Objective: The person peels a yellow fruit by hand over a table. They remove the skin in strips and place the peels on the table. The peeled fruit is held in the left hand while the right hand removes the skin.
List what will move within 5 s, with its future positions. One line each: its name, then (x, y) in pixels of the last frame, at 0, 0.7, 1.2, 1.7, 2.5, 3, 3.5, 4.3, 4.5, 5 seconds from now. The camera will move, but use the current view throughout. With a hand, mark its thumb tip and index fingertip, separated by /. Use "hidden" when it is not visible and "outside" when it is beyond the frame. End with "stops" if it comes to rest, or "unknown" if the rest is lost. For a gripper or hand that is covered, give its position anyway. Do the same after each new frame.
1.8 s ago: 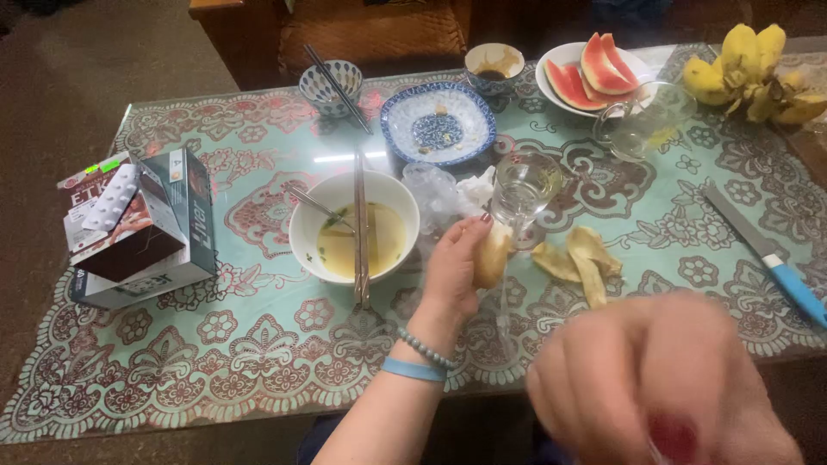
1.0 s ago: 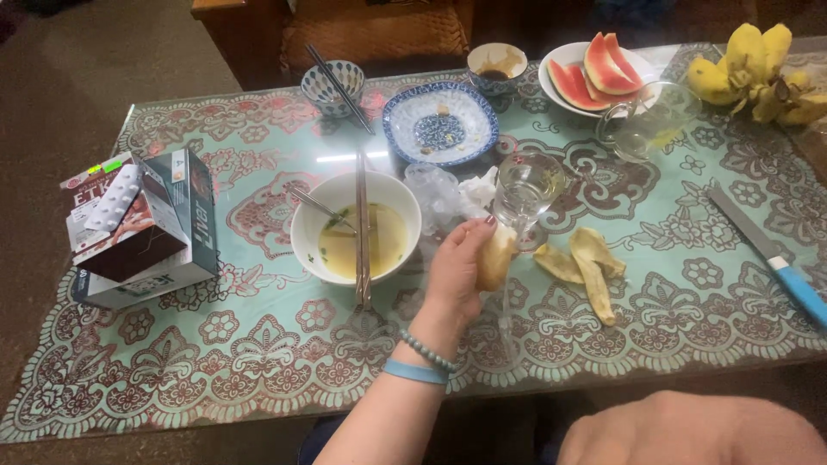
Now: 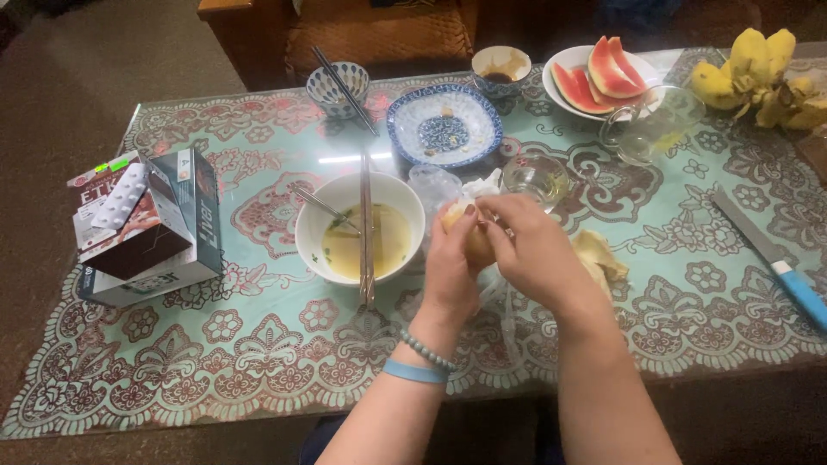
left hand: (473, 207)/(459, 198) (477, 215)/(463, 191) (479, 205)/(456, 191) (476, 210)/(457, 185) (497, 225)/(477, 200) (476, 212)/(465, 192) (494, 215)/(475, 203) (498, 212)/(488, 215) (487, 204)/(479, 209) (500, 212)/(487, 210)
right hand: (491, 226)/(475, 201) (503, 216)/(485, 210) (500, 222)/(489, 192) (500, 222)/(489, 203) (506, 229)/(490, 222) (515, 214)/(501, 202) (502, 222)/(489, 208) (515, 211)/(502, 202) (503, 225)/(484, 212) (520, 208)/(507, 199)

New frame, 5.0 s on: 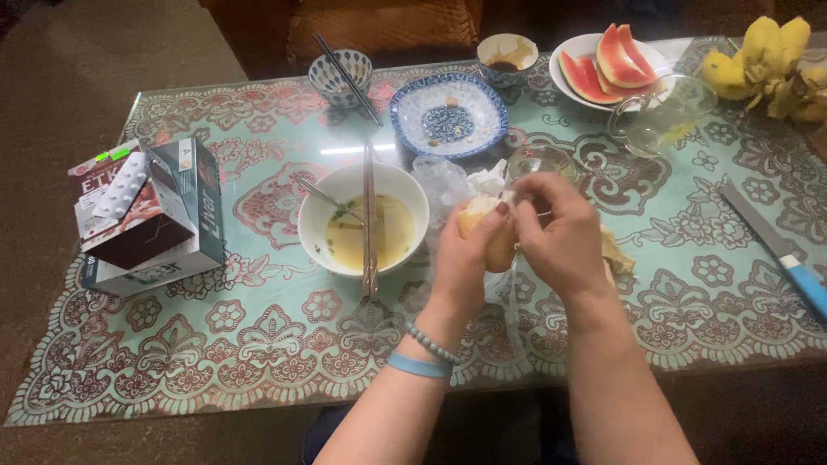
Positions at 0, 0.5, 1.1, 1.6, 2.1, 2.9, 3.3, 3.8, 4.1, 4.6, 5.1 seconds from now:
left hand: (506, 204)/(493, 201) (504, 203)/(495, 204) (500, 202)/(493, 207) (503, 206)/(494, 216) (496, 209)/(487, 213) (499, 206)/(490, 212) (503, 212)/(494, 215) (506, 211)/(492, 217) (494, 214)/(487, 216) (458, 194)/(474, 211) (473, 202)/(475, 218)
right hand: (527, 200)/(514, 191) (508, 211)/(496, 207) (508, 212)/(495, 204) (524, 196)/(510, 187) (503, 210)/(491, 207) (524, 192)/(531, 182) (669, 430)/(637, 439) (746, 399)/(748, 443) (519, 256)/(506, 274) (493, 224)/(480, 215) (482, 239)/(488, 229)

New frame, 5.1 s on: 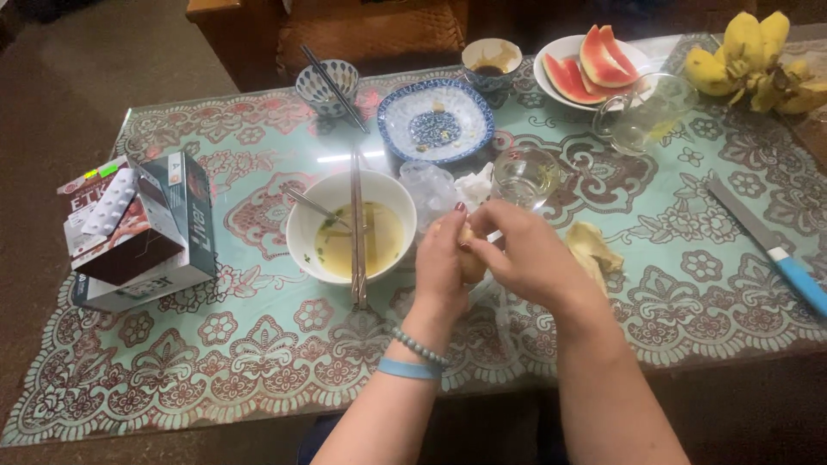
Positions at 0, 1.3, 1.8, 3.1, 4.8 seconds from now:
left hand: (460, 206)/(462, 222) (467, 201)/(460, 219) (475, 206)/(468, 222) (475, 202)/(471, 220) (482, 211)/(475, 224)
right hand: (469, 243)/(474, 233) (485, 235)/(476, 230) (482, 249)/(473, 237) (495, 206)/(497, 193) outside/(728, 436)

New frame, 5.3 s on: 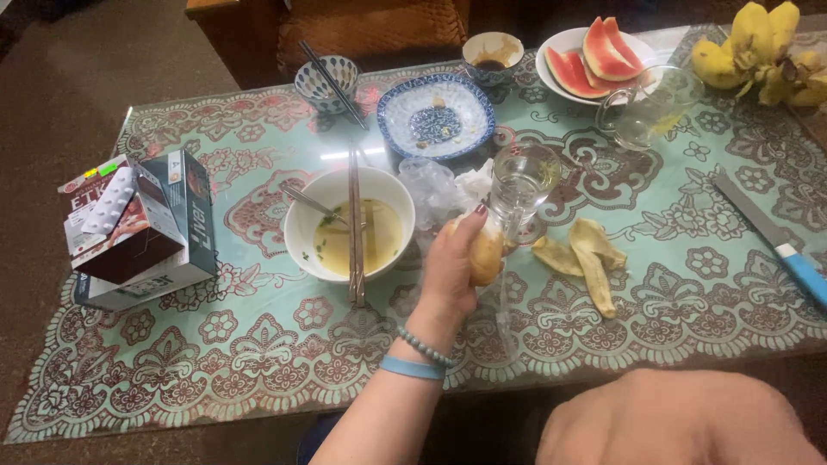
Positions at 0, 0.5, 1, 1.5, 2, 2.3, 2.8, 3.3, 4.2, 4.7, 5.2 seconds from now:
golden bread roll: (483, 251) (482, 252) (478, 248) (472, 248) (472, 251) (472, 252) (467, 240) (485, 249) (490, 254) stops
left hand: (483, 209)/(476, 223) (482, 212)/(478, 223) (457, 195)/(470, 210) (450, 197)/(468, 214) (457, 202)/(466, 226) (459, 203)/(466, 222) (461, 198)/(467, 207) (479, 209)/(481, 216) (488, 214)/(487, 218) (491, 217)/(492, 221) (496, 219)/(495, 222)
right hand: outside/(765, 442) outside (482, 232)/(486, 218) (483, 234)/(469, 224) (472, 239)/(466, 235) (470, 231)/(473, 234) (482, 211)/(475, 202) (534, 181)/(538, 169) (493, 180)/(493, 175) (629, 399)/(599, 396) outside

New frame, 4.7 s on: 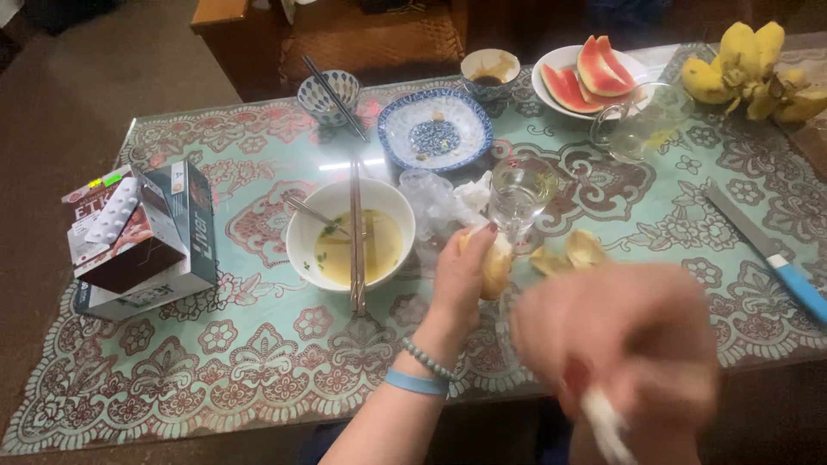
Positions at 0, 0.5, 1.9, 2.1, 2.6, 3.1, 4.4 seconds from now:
golden bread roll: (492, 265) (494, 265) (474, 256) (475, 260) (483, 271) (479, 266) (476, 262)
left hand: (490, 227)/(490, 231) (494, 229)/(494, 232) (443, 221)/(476, 229) (449, 223)/(475, 230) (478, 221)/(491, 236) (473, 221)/(483, 234) (466, 219)/(472, 227)
right hand: (622, 393)/(595, 395) outside (469, 251)/(464, 237) (476, 249)/(464, 247) (479, 241)/(478, 241) (480, 243)/(477, 239) (475, 247)/(474, 242)

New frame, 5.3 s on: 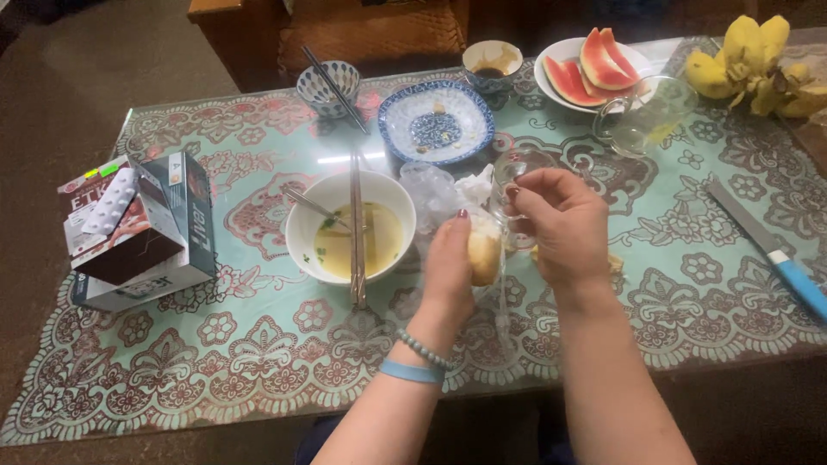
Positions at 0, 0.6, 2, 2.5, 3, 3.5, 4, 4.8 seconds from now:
golden bread roll: (482, 251) (485, 253) (481, 243) (469, 215) (455, 210) (456, 217) (473, 228) (495, 243)
left hand: (460, 214)/(473, 224) (467, 213)/(478, 227) (452, 207)/(474, 207) (466, 204)/(434, 180) (474, 206)/(459, 203) (489, 210)/(456, 202) (485, 217)/(469, 209) (510, 238)/(499, 230)
right hand: (513, 191)/(521, 181) (527, 175)/(534, 171) (811, 441)/(752, 449) (490, 224)/(491, 191) (487, 224)/(483, 189) (491, 216)/(483, 207) (512, 196)/(506, 190) (594, 168)/(584, 162)

